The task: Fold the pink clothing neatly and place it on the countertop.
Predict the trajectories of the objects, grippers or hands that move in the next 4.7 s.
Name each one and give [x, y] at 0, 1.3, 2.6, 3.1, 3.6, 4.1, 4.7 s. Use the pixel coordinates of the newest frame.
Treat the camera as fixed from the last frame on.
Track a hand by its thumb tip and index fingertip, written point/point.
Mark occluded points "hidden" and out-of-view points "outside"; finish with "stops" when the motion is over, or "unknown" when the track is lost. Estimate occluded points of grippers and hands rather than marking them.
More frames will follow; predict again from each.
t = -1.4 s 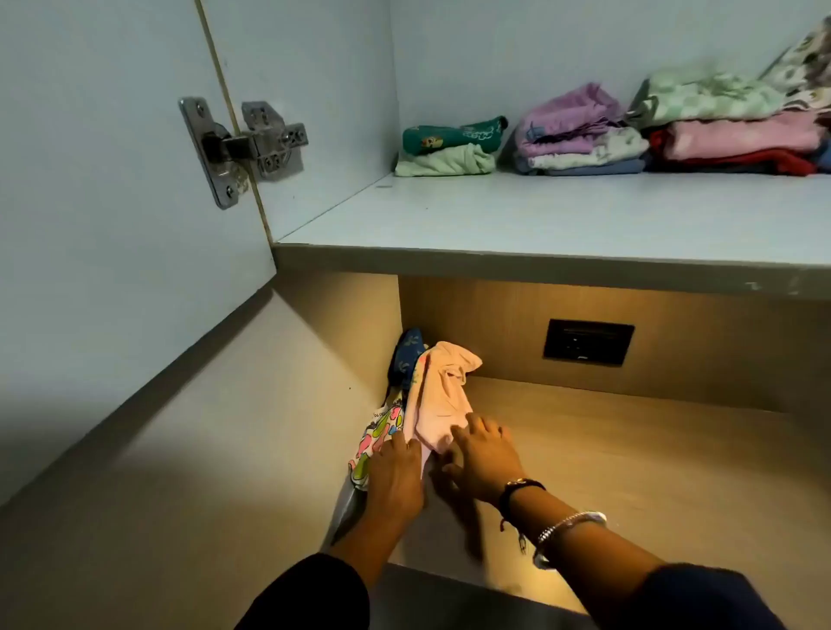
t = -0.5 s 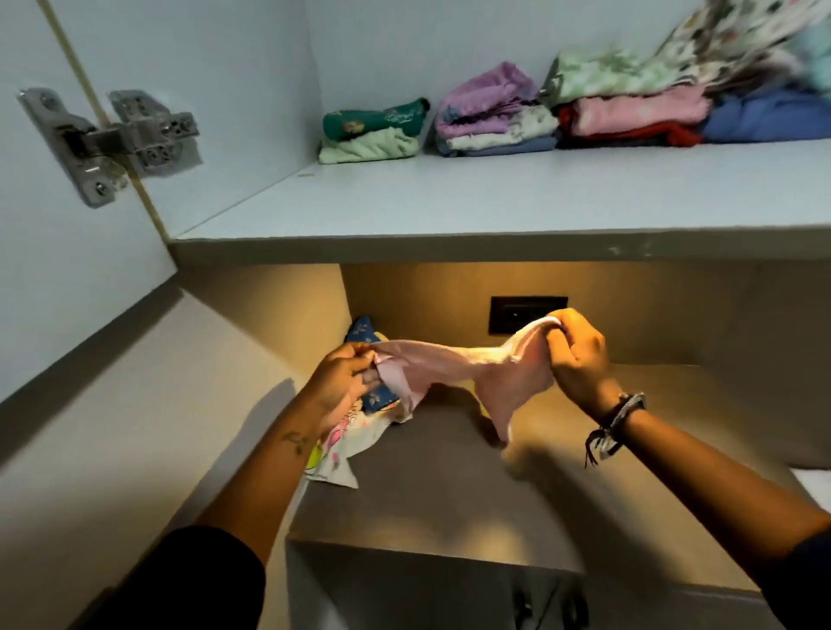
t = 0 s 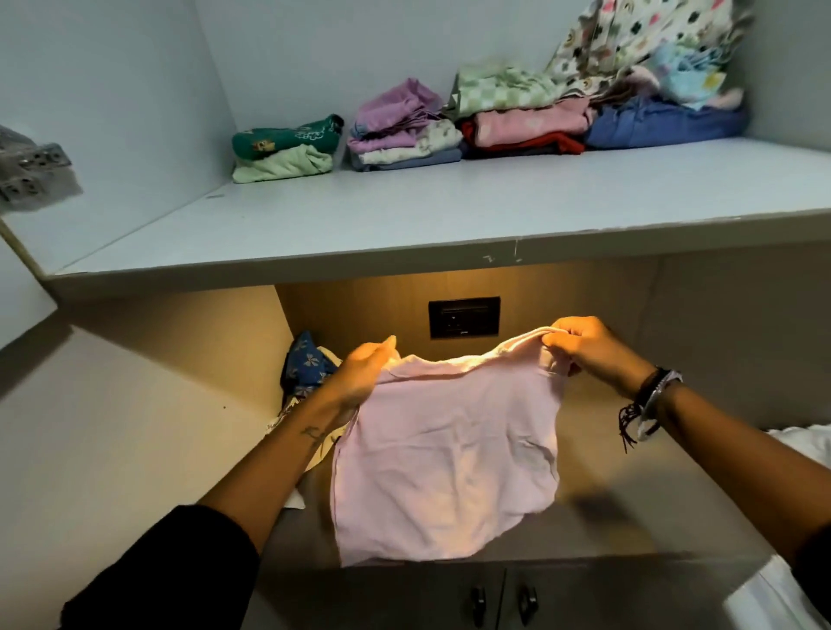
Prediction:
plain light pink shirt: [448, 455] [492, 457] [494, 473] [491, 486] [465, 475] [461, 506] [455, 504]
left hand: [397, 343]/[403, 357] [417, 410]/[416, 405] [480, 579]/[495, 534] [456, 461]/[456, 457] [448, 465]/[435, 432] [471, 571]/[469, 547] [420, 487]/[423, 485]
right hand: [548, 338]/[554, 354] [567, 418]/[570, 428] [548, 591]/[519, 521] [510, 460]/[514, 469] [478, 469]/[481, 434] [507, 532]/[502, 533] [473, 479]/[484, 466]

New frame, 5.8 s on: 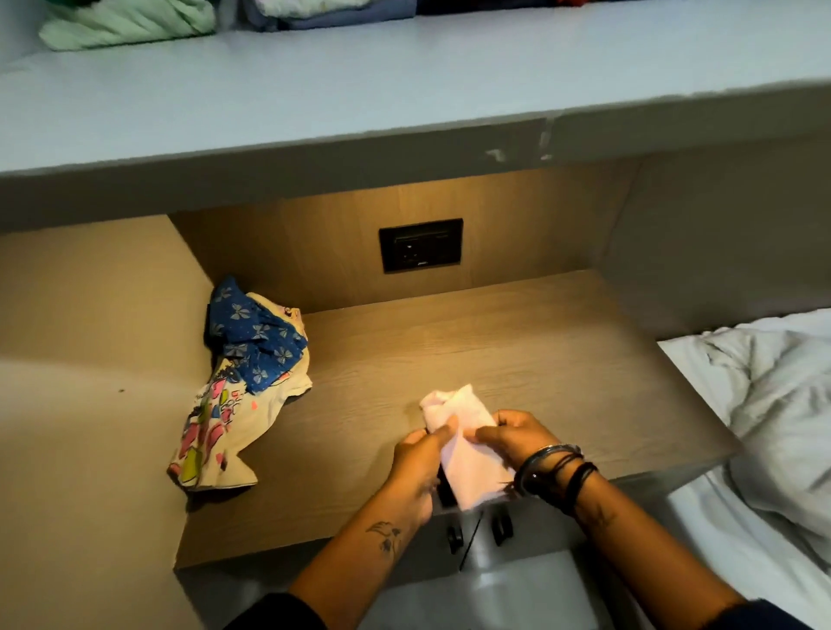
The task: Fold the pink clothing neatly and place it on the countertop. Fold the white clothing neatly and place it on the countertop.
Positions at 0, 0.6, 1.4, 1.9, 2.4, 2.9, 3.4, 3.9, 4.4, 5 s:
plain light pink shirt: [466, 446] [699, 390] [660, 371] [669, 382] [678, 392] [688, 403] stops
white giraffe-print T-shirt: [231, 418] [231, 418] [231, 418] [231, 418] [248, 404] [366, 377] [385, 305] [460, 266] [501, 449] [488, 411]
left hand: [455, 423]/[458, 428] [646, 400]/[614, 373] [518, 401]/[514, 371] [223, 478]/[205, 431] [258, 447]/[247, 437] [415, 406]/[367, 380] [258, 244]/[282, 239] [337, 232]/[361, 213] [422, 524]/[435, 511] [396, 365]/[376, 353]
right hand: [464, 436]/[480, 436] [656, 399]/[661, 385] [595, 401]/[593, 378] [226, 496]/[247, 470] [306, 406]/[297, 408] [383, 310]/[379, 318] [519, 209]/[490, 204] [568, 165]/[557, 165] [603, 498]/[596, 487] [550, 366]/[576, 361]

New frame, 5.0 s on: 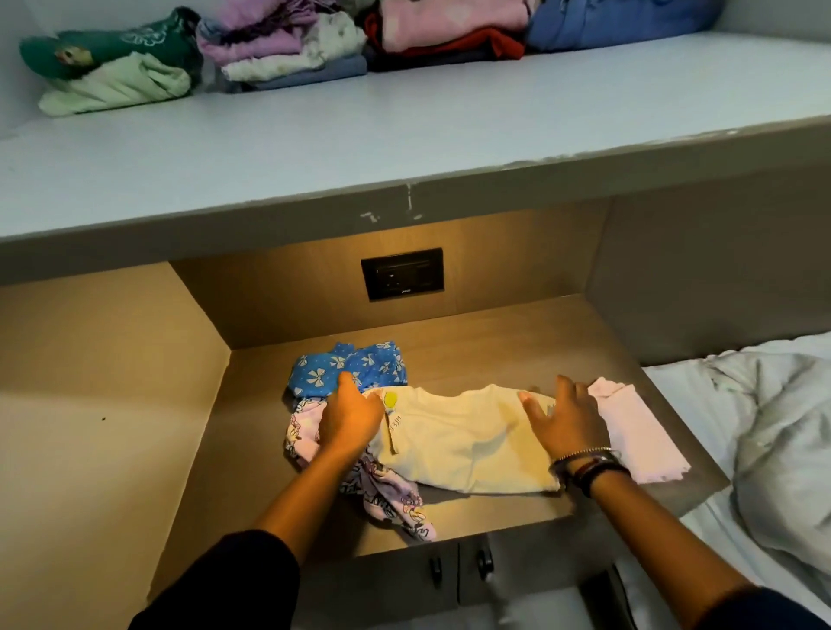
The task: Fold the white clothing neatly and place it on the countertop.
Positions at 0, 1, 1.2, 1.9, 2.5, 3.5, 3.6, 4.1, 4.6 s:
white giraffe-print T-shirt: [465, 439] [466, 393] [460, 367] [489, 463] [472, 426] [475, 436] [476, 429] [467, 421] [475, 449]
left hand: [372, 392]/[354, 380] [386, 372]/[384, 391] [382, 328]/[372, 345] [401, 530]/[417, 499] [524, 529]/[512, 476] [441, 400]/[445, 402] [436, 389]/[438, 382] [473, 499]/[461, 427] [438, 451]/[440, 466]
right hand: [525, 394]/[554, 388] [547, 369]/[545, 373] [527, 315]/[529, 325] [561, 491]/[551, 476] [528, 376]/[509, 353] [501, 402]/[511, 413] [496, 390]/[505, 398] [489, 489]/[475, 427] [516, 459]/[518, 467]

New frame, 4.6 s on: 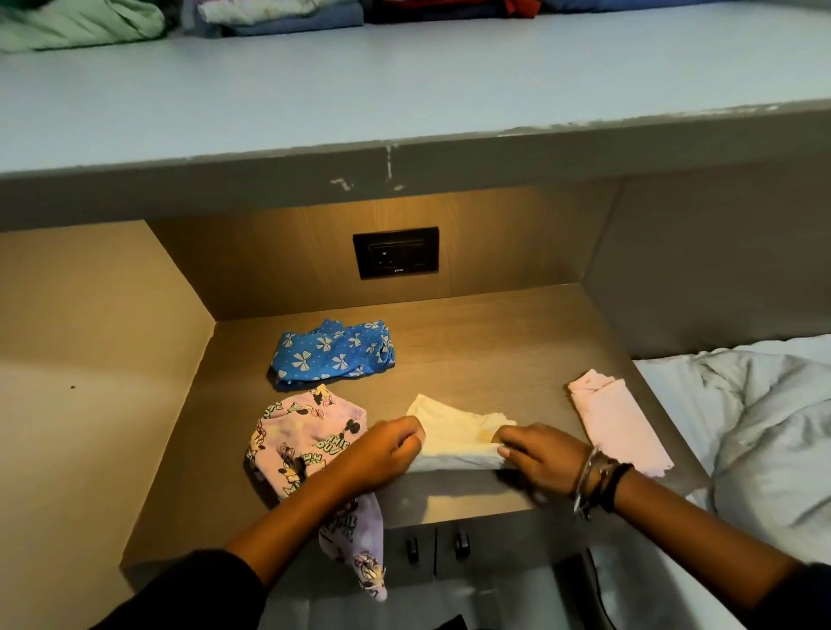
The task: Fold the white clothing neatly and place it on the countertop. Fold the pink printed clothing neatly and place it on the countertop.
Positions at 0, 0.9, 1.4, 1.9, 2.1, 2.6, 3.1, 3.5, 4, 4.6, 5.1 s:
white giraffe-print T-shirt: [458, 436] [459, 429] [508, 430] [644, 403] [643, 395] [632, 396] [614, 425] stops
pink Minnie Mouse print garment: [309, 448] [309, 448] [309, 448] [309, 448] [309, 448] [309, 448] [309, 448] [333, 471] [346, 430] [396, 347] [433, 446]
left hand: [421, 437]/[422, 452] [418, 407]/[381, 396] [494, 415]/[485, 412] [614, 415]/[592, 397] [602, 397]/[583, 359] [610, 407]/[608, 373] [399, 412]/[392, 381] [321, 453]/[305, 436] [287, 381]/[277, 374] [289, 309]/[299, 304] [439, 547]/[439, 532]
right hand: [499, 448]/[500, 456] [473, 437]/[483, 415] [501, 443]/[513, 452] [629, 408]/[629, 387] [621, 411]/[635, 382] [608, 428]/[625, 398] [484, 453]/[478, 404] [333, 445]/[322, 426] [375, 450]/[385, 432] [467, 294]/[452, 283] [515, 457]/[497, 440]

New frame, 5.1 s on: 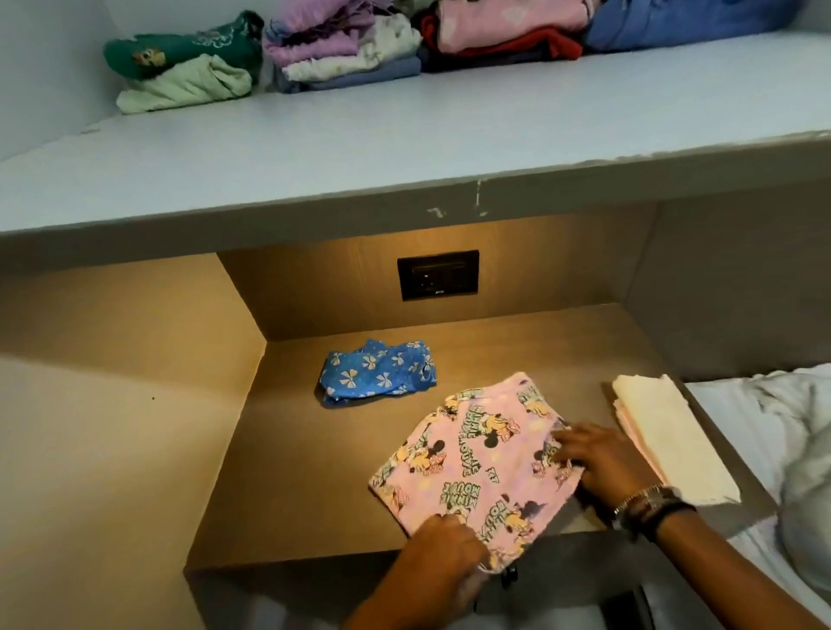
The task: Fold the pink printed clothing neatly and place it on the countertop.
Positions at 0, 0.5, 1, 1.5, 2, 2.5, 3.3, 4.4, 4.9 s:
pink Minnie Mouse print garment: [478, 465] [482, 462] [480, 463] [484, 431] [479, 426] [468, 440] [473, 470] [493, 486] [671, 428]
left hand: [490, 566]/[489, 551] [540, 580]/[530, 491] [440, 544]/[455, 523] [447, 403]/[439, 400] [467, 442]/[463, 428] [478, 567]/[479, 468] [435, 462]/[427, 455] [472, 472]/[471, 461] [665, 403]/[616, 375]
right hand: [563, 477]/[544, 460] [547, 415]/[526, 377] [556, 523]/[543, 507] [536, 400]/[548, 414] [508, 432]/[497, 405] [496, 488]/[482, 443] [495, 450]/[493, 441] [482, 471]/[496, 469] [666, 399]/[687, 403]

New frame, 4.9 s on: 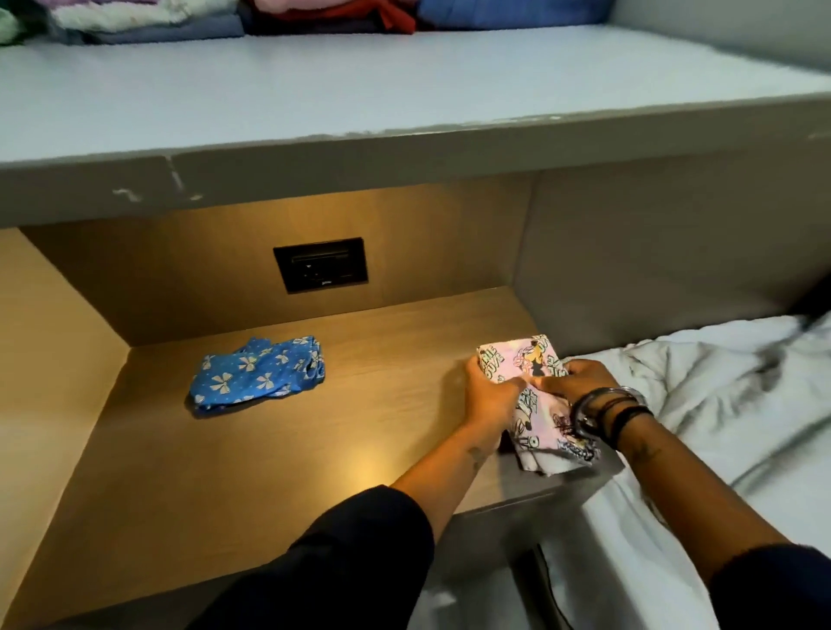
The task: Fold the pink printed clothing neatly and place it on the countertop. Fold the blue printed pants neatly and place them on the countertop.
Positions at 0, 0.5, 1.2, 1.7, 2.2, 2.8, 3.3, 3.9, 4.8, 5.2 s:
blue bow-print pants: [257, 372] [257, 372] [257, 372] [241, 379] [266, 412] [276, 409] [290, 565] [145, 622] [253, 469] [255, 460]
left hand: [529, 383]/[491, 359] [535, 409]/[533, 374] [247, 408]/[244, 359] [235, 412]/[238, 373] [250, 370]/[257, 376] [177, 330]/[186, 376] [103, 476]/[281, 397] outside/[31, 407] outside/[137, 271] [58, 380]/[191, 333]
right hand: [531, 379]/[546, 381] [540, 410]/[535, 374] [319, 396]/[340, 372] [292, 379]/[287, 378] [286, 401]/[309, 355] [340, 294]/[356, 307] [240, 472]/[208, 444] outside/[188, 535] [380, 537]/[410, 556] [302, 582]/[299, 508]

